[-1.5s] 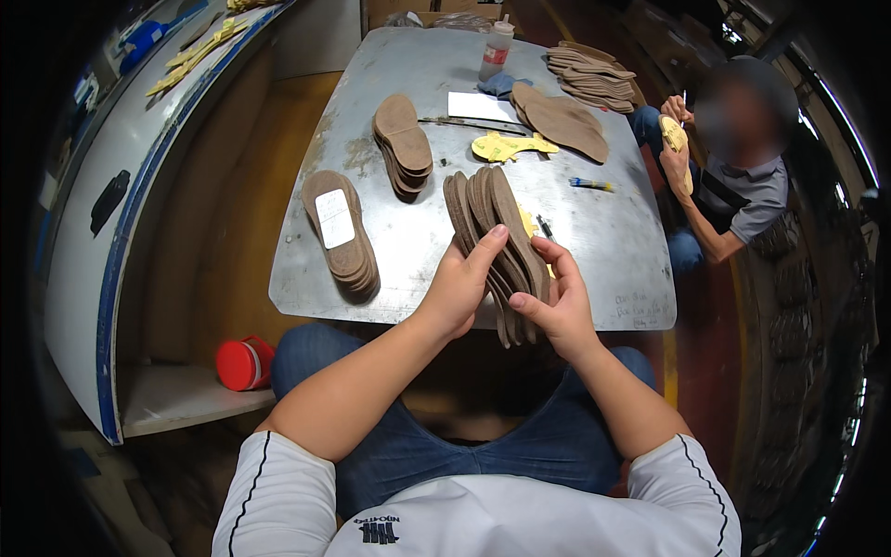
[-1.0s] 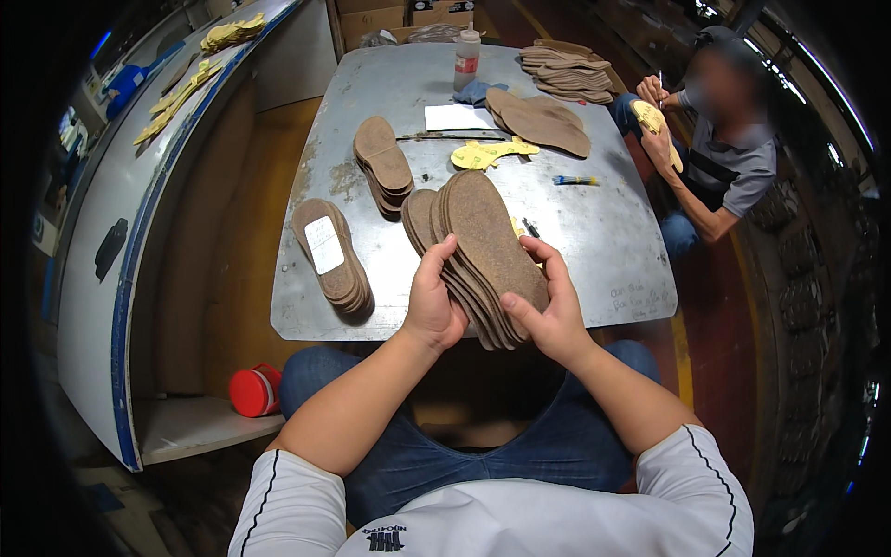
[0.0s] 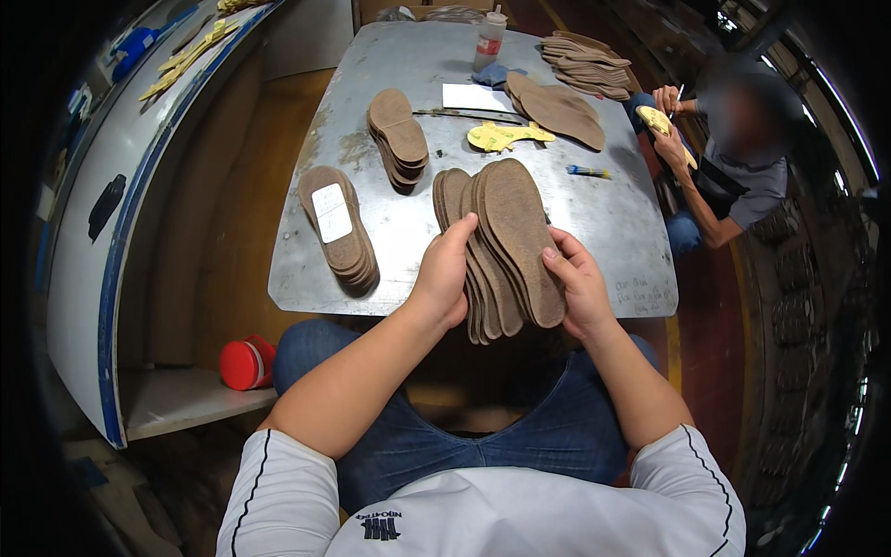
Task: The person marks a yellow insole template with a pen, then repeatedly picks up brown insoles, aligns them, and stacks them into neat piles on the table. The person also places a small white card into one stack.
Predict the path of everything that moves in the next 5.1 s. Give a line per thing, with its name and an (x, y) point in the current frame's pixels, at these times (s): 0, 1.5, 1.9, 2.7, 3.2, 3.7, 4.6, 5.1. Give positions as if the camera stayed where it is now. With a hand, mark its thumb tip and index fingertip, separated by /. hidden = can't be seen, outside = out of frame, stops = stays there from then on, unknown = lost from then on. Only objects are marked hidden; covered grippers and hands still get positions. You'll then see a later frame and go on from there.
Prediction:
small stack of brown insoles: (471, 258) (478, 255) (475, 258) (477, 252) (586, 225) (598, 261) (606, 260) (606, 260)
small stack of brown insoles: (521, 240) (535, 239) (520, 250) (525, 253) (626, 229) (625, 258) (655, 250) (646, 254)
left hand: (469, 214)/(496, 217) (483, 210)/(498, 220) (498, 216)/(507, 217) (494, 223)/(511, 226) (491, 224)/(493, 230) (523, 425)/(551, 411) outside outside
right hand: (545, 249)/(534, 232) (553, 248)/(534, 234) (537, 259)/(519, 243) (528, 268)/(515, 245) (620, 241)/(619, 223) (627, 263)/(640, 254) (665, 253)/(667, 252) (643, 263)/(657, 254)

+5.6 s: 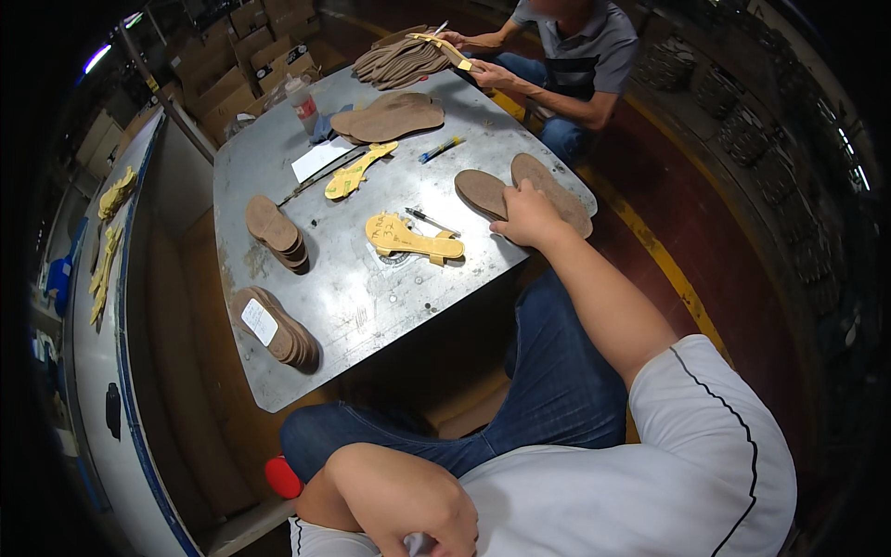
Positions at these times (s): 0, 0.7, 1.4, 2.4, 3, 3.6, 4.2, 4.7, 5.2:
small stack of brown insoles: (554, 194) (538, 182) stops
banded insole bundle with white card: (276, 327) (276, 327) (276, 327) (289, 302) (262, 299) (271, 293) (281, 303) (276, 306) (291, 291)
banded brown insole bundle: (277, 233) (277, 233) (277, 233) (277, 233) (290, 228) (289, 232) (323, 272) (318, 276) (345, 236)
left hand: outside (370, 397)/(359, 389) (262, 330)/(259, 341) (268, 290)/(282, 298) (227, 296)/(239, 279) (228, 287)/(247, 271) (241, 294)/(257, 280) (242, 289)/(259, 279) (259, 277)/(278, 265)
right hand: (497, 226)/(509, 197) (552, 217)/(558, 178) (489, 226)/(484, 193) (280, 293)/(288, 290) (279, 221)/(312, 206) (296, 229)/(298, 228) (331, 265)/(335, 258) (308, 280)/(329, 269) (351, 222)/(342, 224)

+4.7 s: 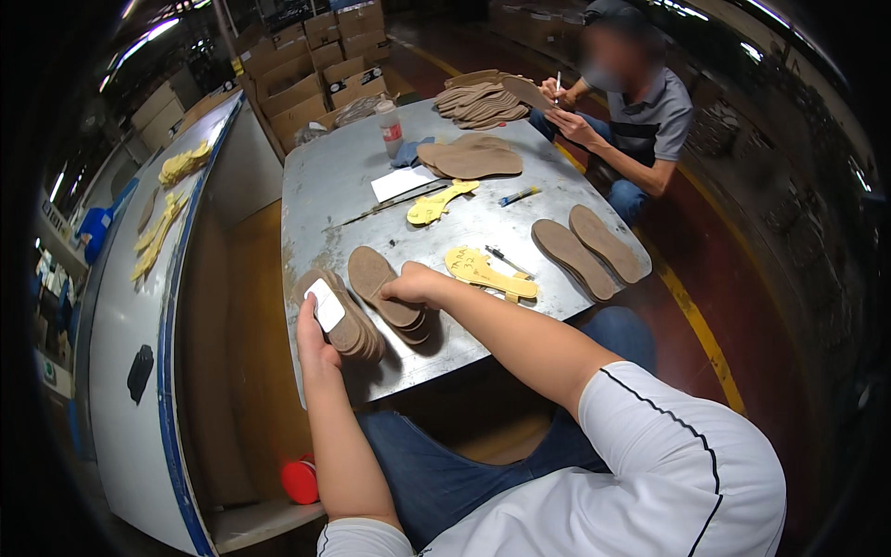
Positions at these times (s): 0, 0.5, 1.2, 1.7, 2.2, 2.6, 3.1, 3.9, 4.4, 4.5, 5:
small stack of brown insoles: (574, 258) (574, 258) (574, 258) (574, 258) (574, 258) (574, 258) (574, 258) (598, 251) (568, 238) (487, 254) (346, 288)
small stack of brown insoles: (607, 244) (607, 244) (607, 244) (607, 244) (607, 244) (607, 244) (607, 244) hidden hidden hidden (364, 273)
banded insole bundle with white card: (338, 315) (361, 303) (383, 303) (370, 298) (371, 289) (526, 288) (785, 239) (768, 227) (753, 241) (739, 233) (650, 256)
banded brown insole bundle: (388, 294) (438, 260) (453, 248) (424, 289) (426, 297) (580, 317) (821, 310) (798, 263) (790, 273) (781, 266) (734, 278)
left hand: (308, 291)/(326, 285) (333, 283)/(353, 275) (337, 290)/(367, 274) (371, 299)/(407, 276) (373, 326)/(406, 326) (479, 297)/(492, 327) (550, 289)/(530, 313) (615, 271)/(603, 279) (585, 263)/(577, 268) (506, 281)/(499, 285) (360, 301)/(357, 302)
right hand: (380, 296)/(399, 289) (447, 248)/(433, 249) (473, 245)/(452, 231) (451, 290)/(421, 294) (451, 306)/(417, 309) (596, 330)/(525, 331) (844, 321)/(752, 294) (812, 273)/(755, 263) (807, 279)/(728, 276) (803, 271)/(717, 268) (773, 273)/(645, 283)

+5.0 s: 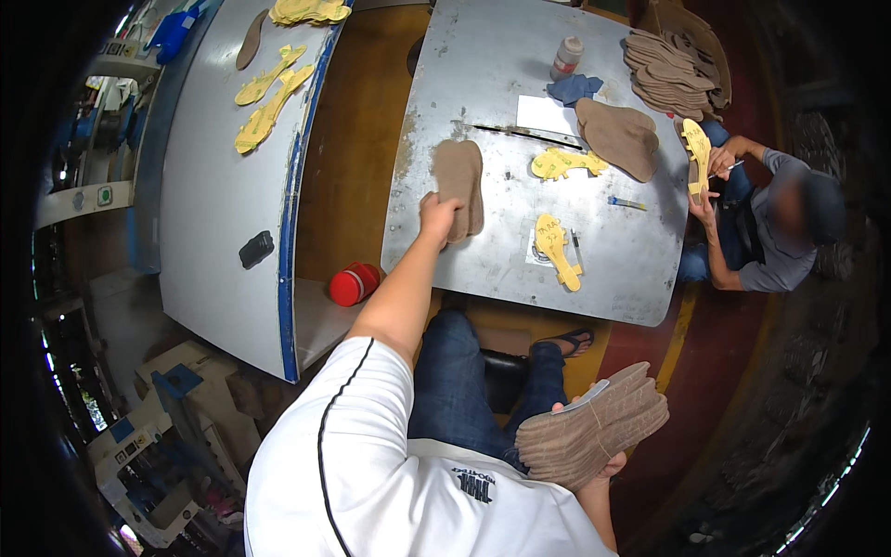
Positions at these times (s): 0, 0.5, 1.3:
small stack of brown insoles: (452, 187) (439, 185) (473, 269)
banded insole bundle with white card: (582, 411) (580, 406) (589, 391)
banded brown insole bundle: (603, 441) (597, 443) (620, 421)
left hand: (459, 201)/(455, 193) (452, 200)/(432, 185) (588, 375)/(599, 336)
right hand: (608, 461)/(596, 389) (600, 460)/(593, 386) (647, 424)/(611, 378)

